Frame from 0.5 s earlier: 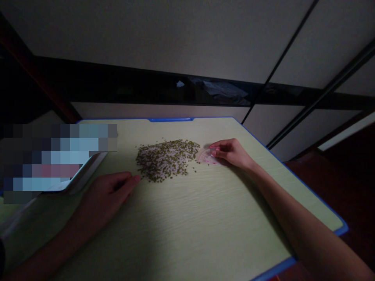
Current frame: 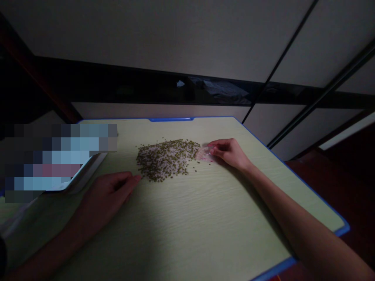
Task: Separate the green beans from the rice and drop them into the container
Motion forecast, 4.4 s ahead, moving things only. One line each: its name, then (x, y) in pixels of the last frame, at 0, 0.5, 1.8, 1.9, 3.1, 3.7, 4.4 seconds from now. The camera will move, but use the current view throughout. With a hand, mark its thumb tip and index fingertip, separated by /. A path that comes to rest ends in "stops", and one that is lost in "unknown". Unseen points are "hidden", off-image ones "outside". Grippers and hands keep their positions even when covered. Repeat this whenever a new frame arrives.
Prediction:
clear pink plastic protractor: (205, 154) (203, 155) (198, 158) (199, 158) (199, 170) (222, 164) (201, 187)
small bunch of green beans: hidden hidden hidden hidden (198, 181) (199, 182) (195, 191)
right hand: (209, 151)/(205, 148) (205, 151)/(201, 148) (200, 154)/(194, 150) (199, 154)/(194, 151) (200, 165)/(193, 162) (221, 159)/(230, 158) (200, 179)/(209, 178)

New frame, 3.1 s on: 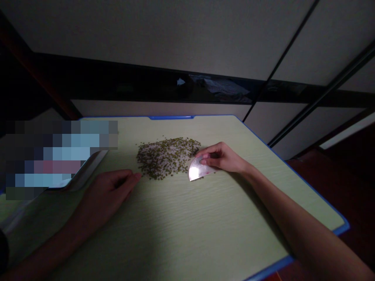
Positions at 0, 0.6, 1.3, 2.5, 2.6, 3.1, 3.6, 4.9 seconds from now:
clear pink plastic protractor: (200, 169) (223, 162) (202, 185) (183, 204) (179, 206) (156, 236) (175, 228) (152, 244)
small bunch of green beans: (199, 179) (199, 180) (195, 189) (177, 213) (175, 216) (159, 251) (158, 280) (158, 280)
right hand: (200, 163)/(194, 161) (222, 158)/(230, 157) (201, 177)/(210, 176) (184, 199)/(190, 193) (181, 203)/(186, 196) (156, 231)/(159, 222) (172, 227)/(175, 218) (159, 236)/(164, 235)

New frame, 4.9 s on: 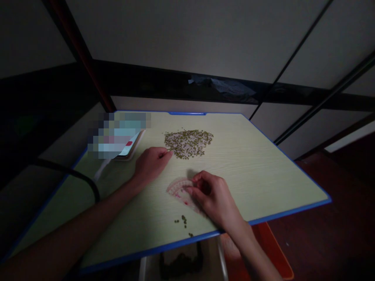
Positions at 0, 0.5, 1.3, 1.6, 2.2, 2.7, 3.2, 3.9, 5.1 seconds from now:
clear pink plastic protractor: (185, 194) (181, 211) (182, 224) (182, 225) (181, 224) (180, 229) (193, 185) (224, 130) (220, 137)
small bunch of green beans: (184, 222) (184, 228) (185, 239) (186, 240) (184, 242) hidden hidden hidden hidden
right hand: (189, 189)/(192, 189) (184, 204)/(181, 201) (182, 218)/(180, 214) (184, 217)/(183, 213) (183, 218)/(181, 213) (183, 223)/(181, 216) (195, 182)/(192, 179) (227, 126)/(226, 124) (221, 132)/(219, 132)

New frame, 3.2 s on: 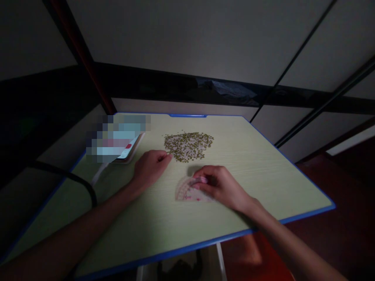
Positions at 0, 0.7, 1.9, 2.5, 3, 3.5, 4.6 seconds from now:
clear pink plastic protractor: (193, 190) (225, 133) (221, 140) stops
right hand: (195, 187)/(192, 184) (228, 129)/(227, 127) (222, 135)/(220, 135) (223, 136)/(220, 136) (221, 137)/(218, 136) stops

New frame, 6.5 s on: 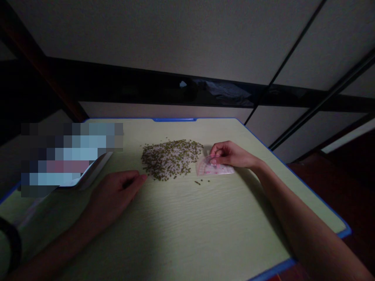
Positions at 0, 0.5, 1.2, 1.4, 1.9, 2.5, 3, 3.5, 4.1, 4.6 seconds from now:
clear pink plastic protractor: (213, 165) (206, 182) (189, 208) (185, 218) (210, 214) (196, 242) (176, 240) (149, 262) outside outside
small bunch of green beans: (200, 183) (198, 189) (188, 223) (186, 236) (189, 242) (184, 246) (160, 257) outside outside hidden
right hand: (210, 164)/(214, 161) (203, 177)/(214, 174) (187, 202)/(202, 196) (182, 213)/(197, 205) (206, 205)/(222, 204) (200, 226)/(214, 241) (180, 224)/(190, 230) (153, 253)/(155, 248) outside outside

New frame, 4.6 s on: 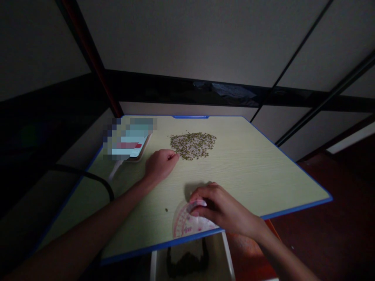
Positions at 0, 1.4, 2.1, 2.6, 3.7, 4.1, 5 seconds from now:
clear pink plastic protractor: (191, 221) (183, 218) (222, 137) (224, 132) (222, 138) stops
right hand: (191, 213)/(190, 211) (181, 212)/(177, 209) (226, 132)/(225, 130) (230, 129)/(228, 127) (223, 134)/(223, 135) stops

